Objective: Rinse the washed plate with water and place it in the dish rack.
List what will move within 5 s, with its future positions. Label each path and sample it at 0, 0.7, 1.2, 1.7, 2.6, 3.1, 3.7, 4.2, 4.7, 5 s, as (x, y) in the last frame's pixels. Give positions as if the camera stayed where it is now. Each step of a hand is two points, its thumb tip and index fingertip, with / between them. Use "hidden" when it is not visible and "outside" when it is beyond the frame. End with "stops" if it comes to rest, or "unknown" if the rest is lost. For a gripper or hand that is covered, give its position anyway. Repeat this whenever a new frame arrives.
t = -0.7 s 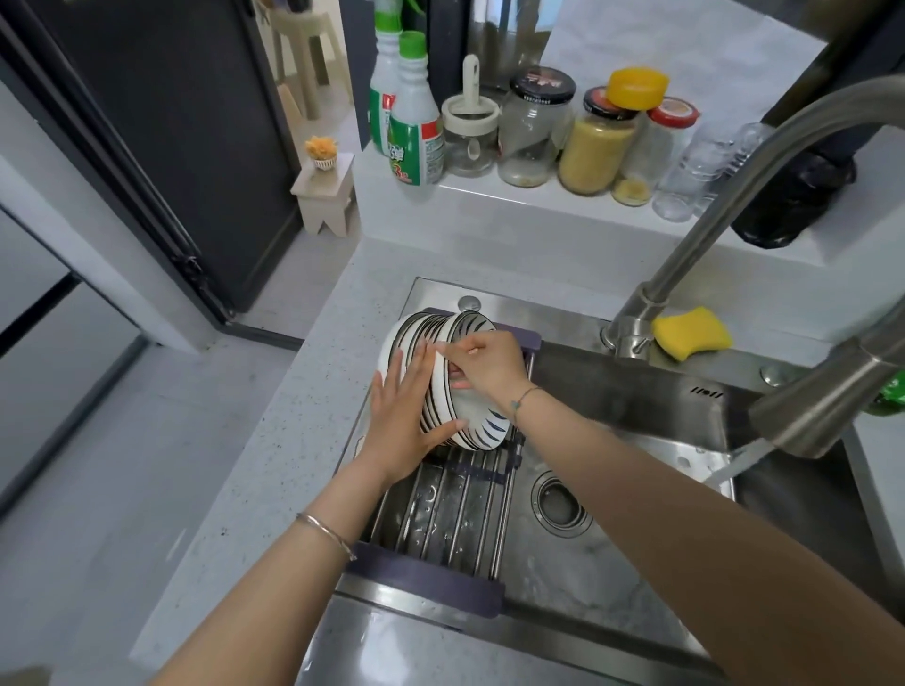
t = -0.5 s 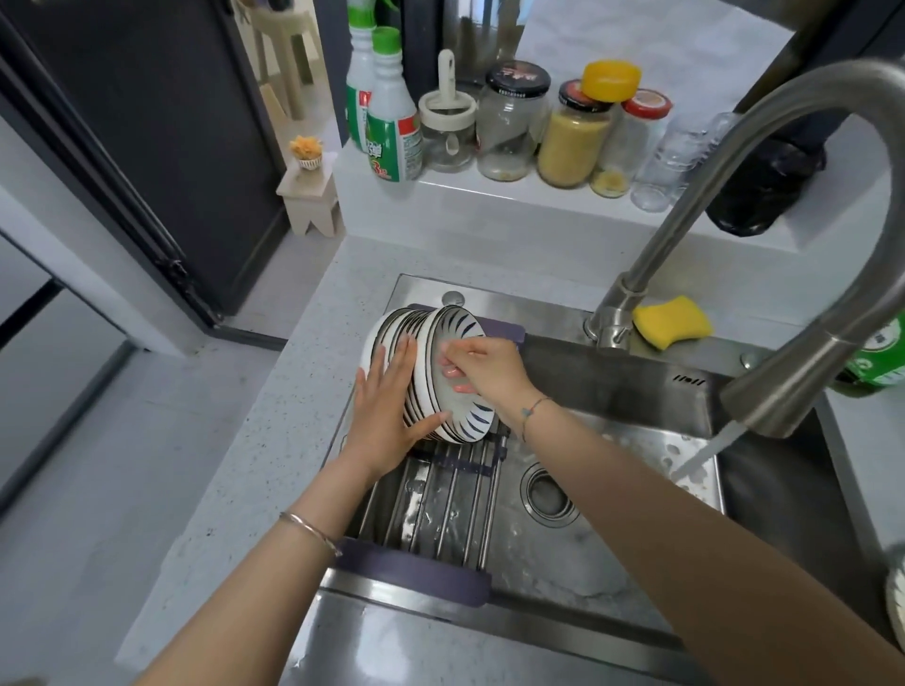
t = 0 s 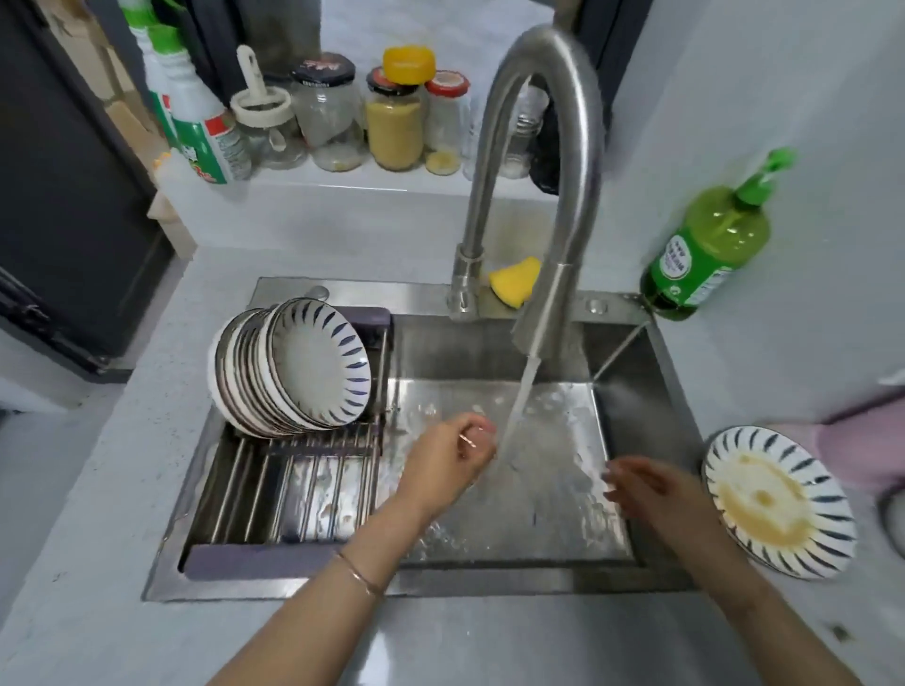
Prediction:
white plate with blue petal rim: (778, 502) (796, 506) (688, 467) (511, 437) (520, 415) (528, 425) (525, 427) (508, 466) (515, 445) (536, 449)
left hand: (493, 441)/(496, 435) (741, 495)/(708, 473) (601, 447)/(601, 451) (433, 427)/(454, 424) (448, 399)/(461, 390) (482, 421)/(463, 417) (461, 397)/(484, 422) (463, 430)/(446, 439) (465, 415)/(459, 412) (469, 428)/(486, 440)
right hand: (612, 474)/(607, 475) (827, 545)/(818, 539) (719, 500)/(715, 482) (560, 433)/(541, 423) (571, 426)/(560, 412) (552, 473)/(565, 418) (539, 431)/(532, 430) (551, 450)/(536, 447) (564, 442)/(550, 430) (567, 419)/(553, 407)

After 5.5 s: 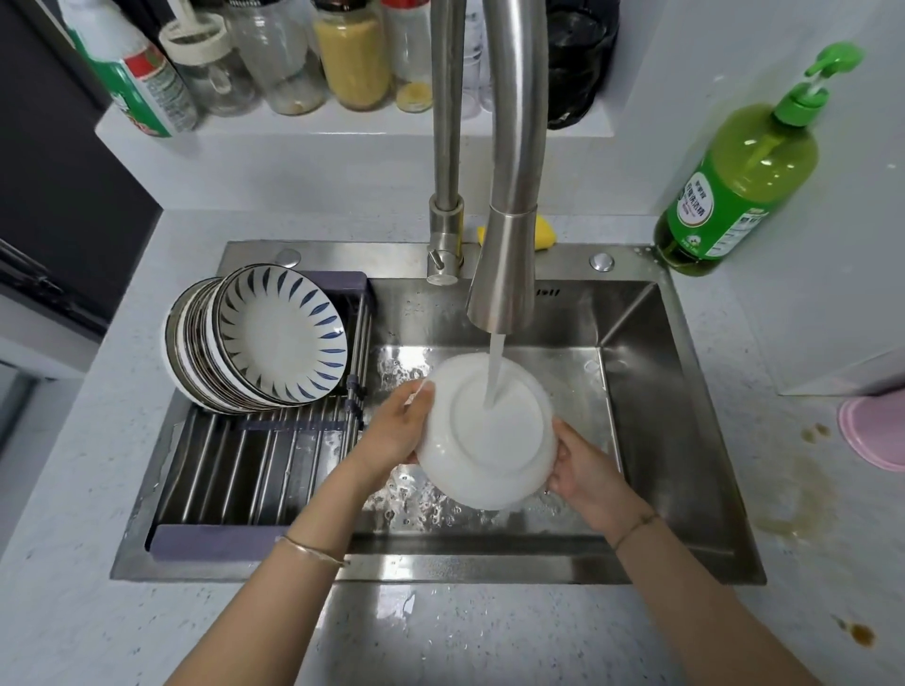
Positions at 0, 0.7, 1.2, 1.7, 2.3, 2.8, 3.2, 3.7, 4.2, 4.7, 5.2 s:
white plate with blue petal rim: (486, 430) (491, 421) (497, 400) (511, 392) (482, 411) (474, 413) (475, 407) (478, 420) (442, 418) (326, 366) (278, 327)
left hand: (428, 383)/(435, 381) (425, 393)/(442, 400) (446, 387)/(451, 360) (452, 382)/(470, 387) (416, 376)/(446, 391) (437, 370)/(424, 366) (433, 283)/(432, 302) (441, 228)/(439, 270) (412, 353)/(434, 381) (289, 344)/(300, 335) (254, 393)/(200, 291)
right hand: (549, 420)/(527, 419) (565, 383)/(531, 388) (560, 391)/(545, 376) (577, 390)/(571, 359) (502, 468)/(489, 443) (530, 397)/(512, 391) (540, 395)/(523, 382) (531, 397)/(518, 386) (481, 373)/(467, 371) (309, 303)/(312, 323) (247, 280)/(271, 294)

